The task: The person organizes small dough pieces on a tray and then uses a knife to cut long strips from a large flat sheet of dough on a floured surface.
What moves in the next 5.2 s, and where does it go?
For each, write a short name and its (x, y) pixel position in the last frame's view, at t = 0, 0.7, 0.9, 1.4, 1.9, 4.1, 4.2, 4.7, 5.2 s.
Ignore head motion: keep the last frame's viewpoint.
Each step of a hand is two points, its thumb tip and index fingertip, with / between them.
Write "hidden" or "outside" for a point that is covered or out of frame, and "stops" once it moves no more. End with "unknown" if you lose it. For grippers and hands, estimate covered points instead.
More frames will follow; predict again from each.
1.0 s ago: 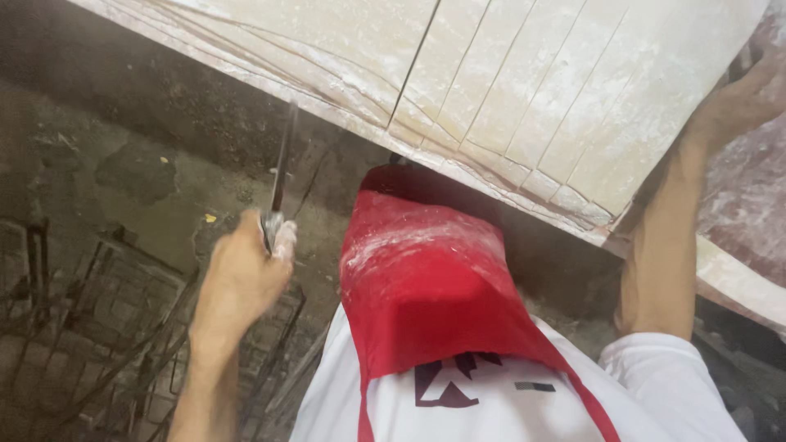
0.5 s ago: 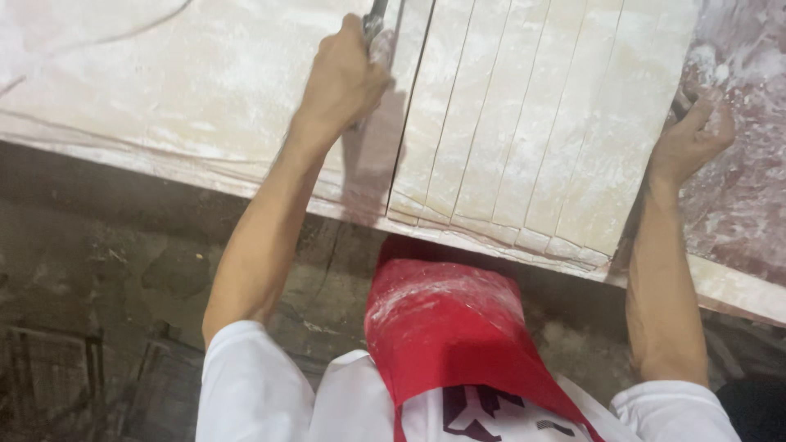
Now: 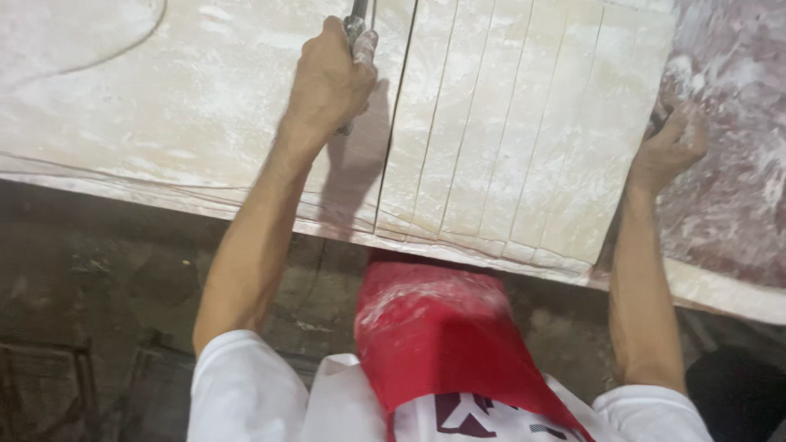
long knife with metal handle: (357, 17) (389, 27) (395, 25) (394, 34) hidden (388, 149) (388, 150) (381, 170) (335, 271)
small dark scraper-like tool: (657, 120) (687, 117) (693, 116) (696, 123) (693, 116) hidden hidden hidden hidden
left hand: (369, 42)/(357, 51) (394, 59)/(381, 62) (400, 60)/(385, 53) (395, 73)/(383, 60) (392, 71)/(386, 75) (388, 185)/(370, 186) (387, 190)/(368, 190) (381, 215)/(361, 213) (344, 302)/(326, 298)
right hand: (684, 109)/(668, 102) (714, 110)/(701, 102) (722, 111)/(704, 100) (723, 113)/(701, 100) (692, 102)/(685, 94) unknown

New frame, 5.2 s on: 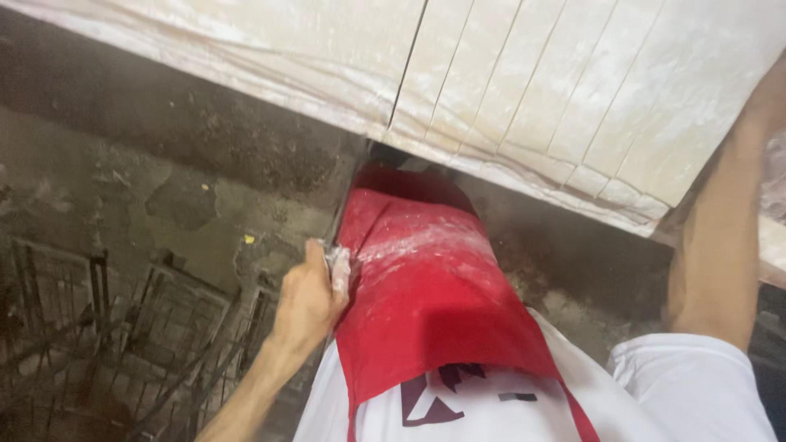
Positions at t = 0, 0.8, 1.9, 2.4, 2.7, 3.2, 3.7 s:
long knife with metal handle: (340, 215) outside (386, 78) (302, 232) (253, 220) (313, 121) (360, 92)
left hand: (347, 246)/(330, 241) outside (382, 125)/(360, 131) (308, 269)/(288, 271) (270, 255)/(249, 252) (332, 186)/(320, 179) (377, 161)/(366, 154)
right hand: outside/(785, 19) outside unknown

